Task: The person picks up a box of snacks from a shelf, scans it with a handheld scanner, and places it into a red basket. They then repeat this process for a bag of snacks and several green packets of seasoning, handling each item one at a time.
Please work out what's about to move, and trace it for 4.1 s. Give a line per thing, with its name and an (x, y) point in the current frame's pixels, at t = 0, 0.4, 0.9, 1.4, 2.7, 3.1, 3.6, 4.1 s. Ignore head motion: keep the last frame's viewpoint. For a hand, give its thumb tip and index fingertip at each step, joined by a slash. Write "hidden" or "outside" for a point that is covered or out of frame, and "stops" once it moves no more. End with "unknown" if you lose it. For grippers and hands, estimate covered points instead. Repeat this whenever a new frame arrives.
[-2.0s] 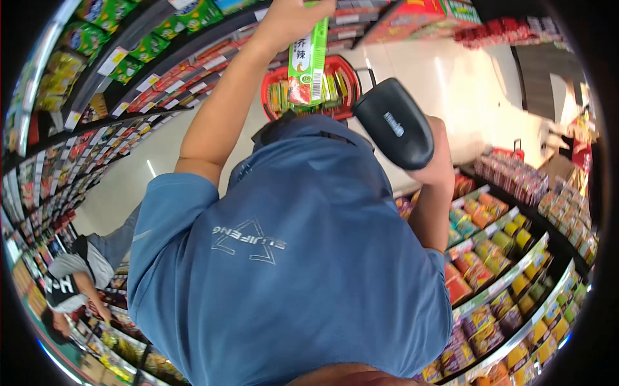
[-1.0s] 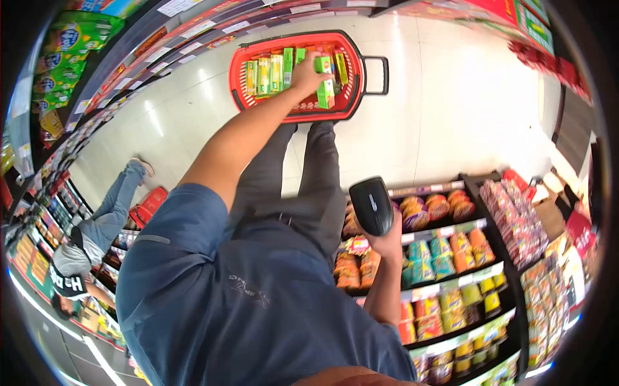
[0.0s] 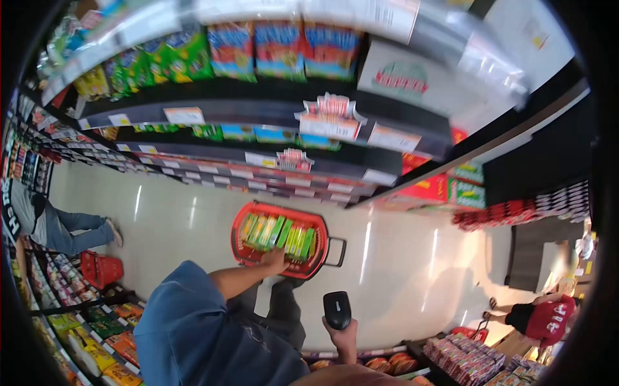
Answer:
black handheld barcode scanner: (337, 310) (342, 306) (320, 310) (316, 299) (190, 321) (261, 296) (280, 308) (307, 311)
slim green wasabi box: hidden outside outside outside (156, 191) (227, 230) (236, 261) (271, 236)
left hand: (289, 266)/(283, 252) (307, 203)/(301, 191) unknown
right hand: (323, 319)/(329, 318) (324, 320)/(337, 310) (302, 324)/(315, 316) (297, 316)/(313, 302) (206, 343)/(186, 316) (258, 318)/(263, 296) (278, 323)/(282, 309) (302, 321)/(305, 313)

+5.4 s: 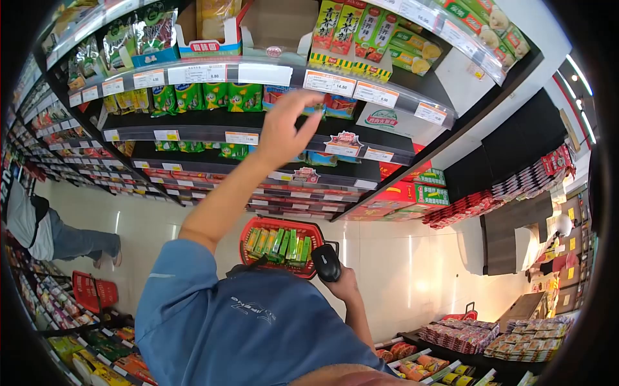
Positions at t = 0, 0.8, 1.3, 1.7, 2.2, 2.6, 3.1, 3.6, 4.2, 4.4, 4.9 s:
black handheld barcode scanner: (326, 262) (331, 261) (324, 261) (317, 261) (304, 257) (299, 258) (279, 245) (319, 287) (340, 292) (337, 285) (335, 259)
yellow pouch with green striped top: hidden (217, 16) (219, 18) (220, 13) (172, 63) (225, 116) (255, 187) (250, 242) hidden hidden hidden
left hand: (319, 115)/(318, 99) outside outside (216, 4)/(206, 7) (126, 81)/(136, 70) (168, 105)/(179, 110) (216, 155)/(221, 165) (244, 233)/(241, 235) (265, 267)/(261, 265) (261, 269)/(258, 269) (244, 177)/(243, 172)
right hand: (321, 277)/(327, 265) (324, 275)/(332, 263) (317, 275)/(325, 266) (312, 276)/(321, 264) (300, 274)/(308, 259) (286, 275)/(289, 257) (260, 258)/(268, 249) (303, 295)/(307, 297) (325, 300)/(329, 301) (323, 294)/(328, 295) (320, 271)/(326, 269)

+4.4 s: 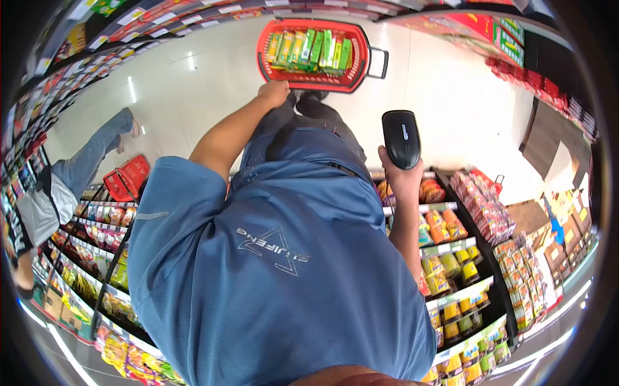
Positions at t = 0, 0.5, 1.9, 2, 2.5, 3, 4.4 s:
black handheld barcode scanner: (401, 139) (407, 105) (262, 51) (253, 54) (258, 57) (291, 60) (291, 154)
left hand: (289, 91)/(285, 90) outside unknown
right hand: (380, 150)/(385, 151) (382, 121)/(390, 116) (235, 71)/(250, 70) (228, 75)/(243, 70) (234, 81)/(248, 76) (264, 85)/(280, 76) (259, 189)/(266, 139)

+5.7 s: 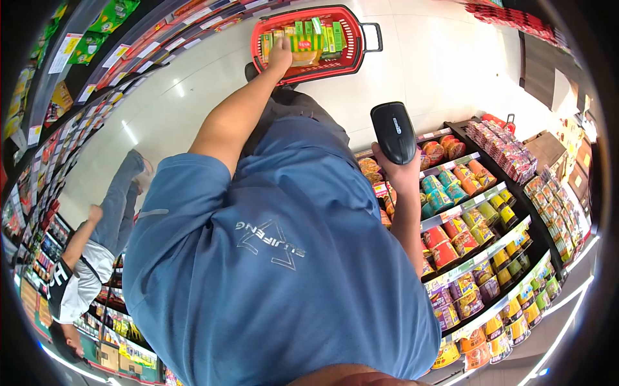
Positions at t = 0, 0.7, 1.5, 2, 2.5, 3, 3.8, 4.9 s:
black handheld barcode scanner: (394, 132) (327, 71) (174, 78) (175, 86) (174, 163) (452, 134) (421, 94) (190, 58)
green packet of dried chili: hidden hidden hidden hidden (33, 80) (277, 25) hidden hidden
right hand: (373, 147)/(379, 144) (305, 100)/(315, 87) (161, 111)/(173, 87) (157, 130)/(167, 73) (173, 225)/(146, 127) (422, 137)/(431, 123) (392, 110)/(397, 97) (176, 100)/(188, 72)

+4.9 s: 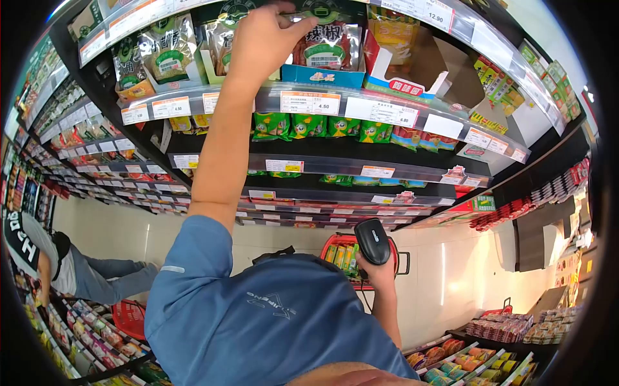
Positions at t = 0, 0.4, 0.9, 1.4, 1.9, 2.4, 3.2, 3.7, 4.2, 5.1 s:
black handheld barcode scanner: (372, 240) (380, 247) (383, 244) (384, 246) (394, 253) (416, 272) (446, 299) (426, 267) (372, 238) (379, 237)
green packet of dried chili: (327, 37) (326, 38) (326, 37) (330, 35) (296, 147) (357, 226) (364, 271) hidden hidden hidden
green packet of cinnamon bark: (224, 41) (224, 41) (224, 41) (224, 41) hidden hidden hidden hidden hidden (248, 42)
left hand: (311, 23)/(286, 11) (299, 21)/(271, 15) (302, 27)/(278, 16) (291, 8)/(287, 7) (316, 64)/(331, 80) (387, 194)/(396, 199) (357, 269)/(355, 265) (344, 190)/(345, 183) (287, 28)/(277, 19) (218, 10)/(200, 19)
right hand: (356, 255)/(363, 246) (365, 260)/(371, 253) (370, 259)/(375, 251) (370, 261)/(376, 255) (377, 269)/(384, 253) (392, 289)/(405, 266) (432, 303)/(437, 299) (411, 275)/(415, 271) (355, 248)/(362, 245) (363, 247)/(368, 247)

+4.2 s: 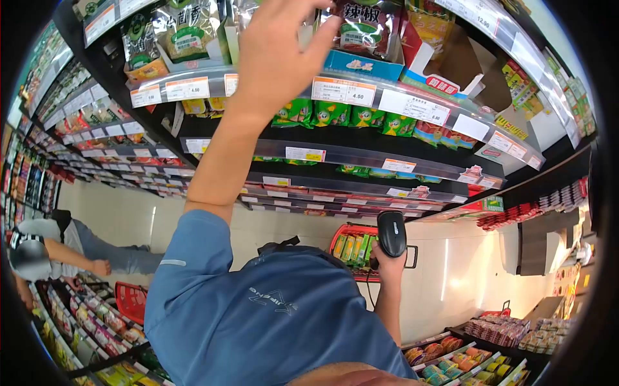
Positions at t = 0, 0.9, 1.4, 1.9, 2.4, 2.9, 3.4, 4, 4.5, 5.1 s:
black handheld barcode scanner: (391, 234) (398, 233) (365, 224) (309, 245) (372, 302) (398, 318) (402, 284) (359, 246) (326, 240) (347, 242)
green packet of cinnamon bark: hidden (278, 21) (197, 47) (229, 164) (319, 228) (360, 260) hidden hidden hidden hidden
green packet of cinnamon bark: hidden hidden (240, 18) (240, 18) (240, 18) (240, 18) (240, 18) (240, 18) (261, 23) (257, 23)
left hand: (338, 9)/outside outside (143, 50)/(159, 34) (253, 119)/(250, 128) (317, 218)/(311, 222) (366, 256)/(364, 252) (331, 228)/(331, 224) (203, 34)/(199, 26) outside/(233, 1) (228, 2)/(226, 2)
right hand: (373, 243)/(380, 240) (381, 242)/(386, 243) (343, 233)/(352, 225) (286, 271)/(304, 236) (352, 303)/(357, 302) (383, 319)/(385, 322) (386, 291)/(390, 289) (341, 256)/(348, 252) (307, 248)/(315, 247) (328, 253)/(336, 248)

